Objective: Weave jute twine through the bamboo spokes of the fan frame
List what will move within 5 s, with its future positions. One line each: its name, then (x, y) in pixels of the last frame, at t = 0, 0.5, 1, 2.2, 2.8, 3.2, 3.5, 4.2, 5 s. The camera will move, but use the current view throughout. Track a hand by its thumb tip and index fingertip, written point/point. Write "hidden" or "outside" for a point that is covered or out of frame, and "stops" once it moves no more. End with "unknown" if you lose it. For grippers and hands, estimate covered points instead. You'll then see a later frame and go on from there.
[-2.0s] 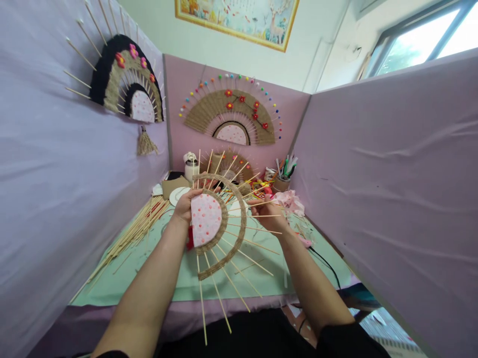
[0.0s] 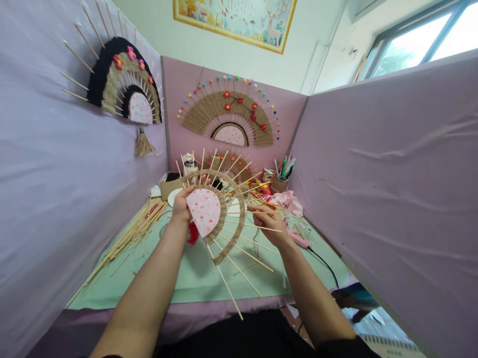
bamboo-spoke fan frame with pink center: (215, 212) (221, 213) (228, 214) (222, 207) (223, 209) (221, 204) (220, 204) (219, 201) (218, 199)
strand of jute twine: (249, 210) (253, 214) hidden (272, 206) (283, 205) (269, 215) (260, 218) (268, 214) (282, 209)
left hand: (197, 187)/(206, 176) (204, 191)/(212, 181) (212, 194)/(219, 193) (207, 194)/(208, 188) (209, 196)/(210, 190) (206, 193)/(208, 185) stops
right hand: (256, 211)/(249, 208) (250, 212)/(251, 222) unknown

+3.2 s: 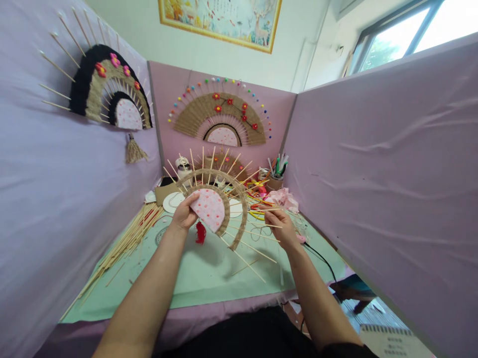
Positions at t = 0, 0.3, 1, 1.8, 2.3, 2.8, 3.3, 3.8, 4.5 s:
bamboo-spoke fan frame with pink center: (216, 206) (215, 206) (213, 203) (212, 201) (210, 198) (214, 196) (223, 198) (235, 189) (206, 190)
strand of jute twine: (264, 214) (255, 218) (263, 213) (275, 207) (262, 221) (236, 229) (228, 231) (238, 220) (241, 224)
left hand: (200, 196)/(202, 188) (200, 195)/(201, 188) (198, 195)/(199, 187) (198, 195)/(198, 189) (196, 194)/(196, 187) (199, 194)/(198, 188) (208, 196)/(208, 190) (237, 212)/(237, 218) (216, 200)/(228, 198)
right hand: (265, 212)/(260, 208) (255, 220)/(250, 215) (268, 217)/(263, 214) (288, 208)/(277, 208) (267, 216)/(259, 214) (234, 225)/(239, 211) (233, 214)/(236, 218) (246, 208)/(246, 209) (236, 227)/(238, 212)

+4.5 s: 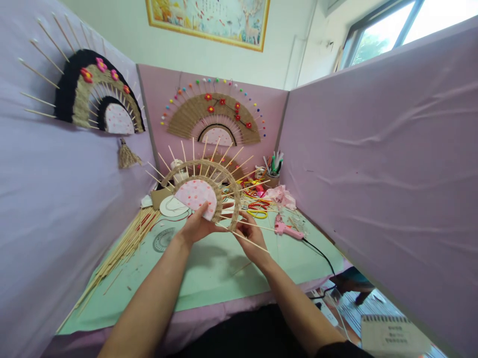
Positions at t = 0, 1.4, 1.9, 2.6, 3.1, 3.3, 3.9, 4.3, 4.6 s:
bamboo-spoke fan frame with pink center: (201, 192) (187, 187) (188, 191) (192, 193) (184, 190) (182, 189) (184, 189) (189, 191) (199, 194)
strand of jute twine: (238, 224) (249, 217) (228, 225) (231, 228) (246, 226) (251, 224) (253, 228) (229, 237) (237, 235)
left hand: (212, 201)/(224, 199) (202, 202)/(212, 193) (206, 208)/(216, 194) (210, 217)/(223, 197) (204, 215)/(216, 194) (203, 214)/(213, 193) (208, 215)/(217, 195) (211, 216)/(222, 197) (212, 220)/(228, 203)
right hand: (232, 227)/(234, 212) (255, 223)/(250, 217) (232, 234)/(226, 229) (234, 236)/(228, 233) (255, 232)/(247, 228) (263, 231)/(254, 225) (263, 235)/(256, 230) (233, 247)/(223, 244) (241, 239)/(234, 238)

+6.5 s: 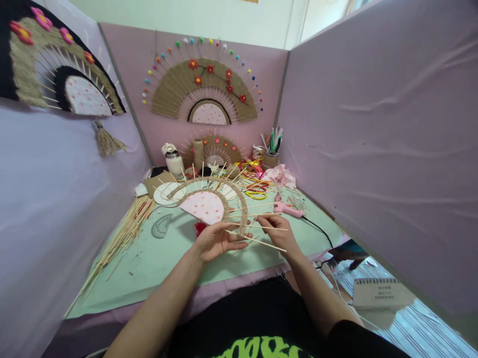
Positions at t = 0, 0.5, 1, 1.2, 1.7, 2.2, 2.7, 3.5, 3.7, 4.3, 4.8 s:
bamboo-spoke fan frame with pink center: (208, 201) (200, 197) (198, 197) (200, 197) (211, 200) (213, 199) (211, 200) (208, 198) (211, 200) stops
strand of jute twine: (255, 219) (266, 220) (272, 212) (268, 217) (254, 212) (261, 212) (265, 212) (273, 208) (261, 207) (255, 204) (271, 200)
left hand: (233, 225)/(243, 220) (228, 221)/(234, 217) (225, 221)/(230, 218) (226, 223)/(234, 219) (230, 232)/(239, 222) (228, 236)/(240, 221) (225, 239)/(237, 210) (222, 239)/(232, 212) (221, 242)/(233, 218) (219, 249)/(237, 209) (214, 245)/(235, 210)
right hand: (258, 217)/(255, 220) (271, 221)/(271, 226) (279, 215)/(278, 219) (271, 216)/(272, 220) (255, 210)/(255, 215) (262, 211)/(262, 214) (268, 211)/(269, 213) (276, 209)/(275, 212) (263, 205)/(263, 209) (255, 201)/(256, 206) (274, 199)/(275, 204)

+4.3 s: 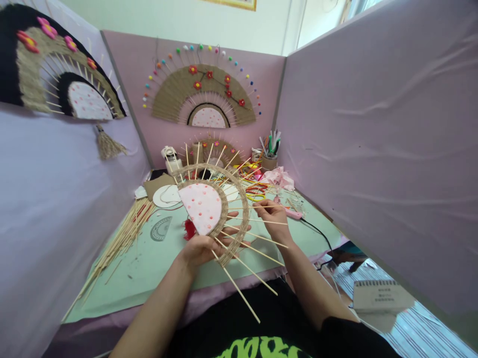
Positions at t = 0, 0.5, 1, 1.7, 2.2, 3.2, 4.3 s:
bamboo-spoke fan frame with pink center: (211, 205) (210, 204) (210, 204) (211, 207) (180, 213) (189, 222) (200, 212)
strand of jute twine: (253, 206) (270, 202) (280, 196) (251, 190) (238, 188) stops
left hand: (218, 251)/(236, 211) (213, 247)/(234, 212) (212, 248)/(233, 214) (205, 253)/(231, 223) (167, 254)/(192, 224) (172, 265)/(200, 240) (189, 227)/(197, 221)
right hand: (254, 203)/(255, 208) (272, 201)/(274, 206) (286, 196)/(284, 195) (248, 187)/(248, 191) (238, 188)/(241, 192) (236, 191)/(236, 194) (235, 187)/(237, 190)

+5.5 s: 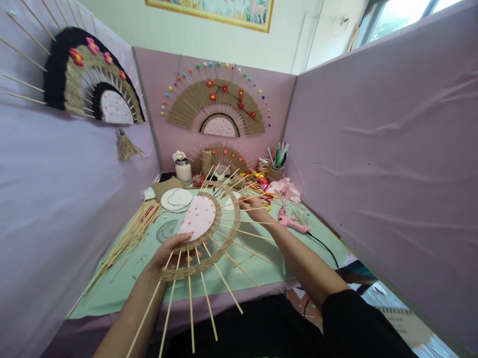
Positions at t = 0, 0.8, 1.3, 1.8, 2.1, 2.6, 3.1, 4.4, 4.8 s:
bamboo-spoke fan frame with pink center: (208, 221) (212, 236) (211, 241) (214, 237) stops
ball of jute twine: (238, 182) (238, 182) (222, 178) (200, 172) (186, 176) (176, 176) (189, 177) (194, 188) (193, 191)
strand of jute twine: (240, 201) (245, 185) hidden hidden hidden hidden hidden hidden hidden
left hand: (193, 235)/(204, 231) (201, 236)/(197, 243) (209, 208)/(203, 209) (207, 190)/(199, 181) (206, 195)/(198, 184) (201, 196)/(192, 185) (208, 199)/(204, 190) (208, 199)/(201, 188) (205, 201)/(204, 191)
right hand: (236, 202)/(235, 207) (247, 186)/(246, 185) unknown

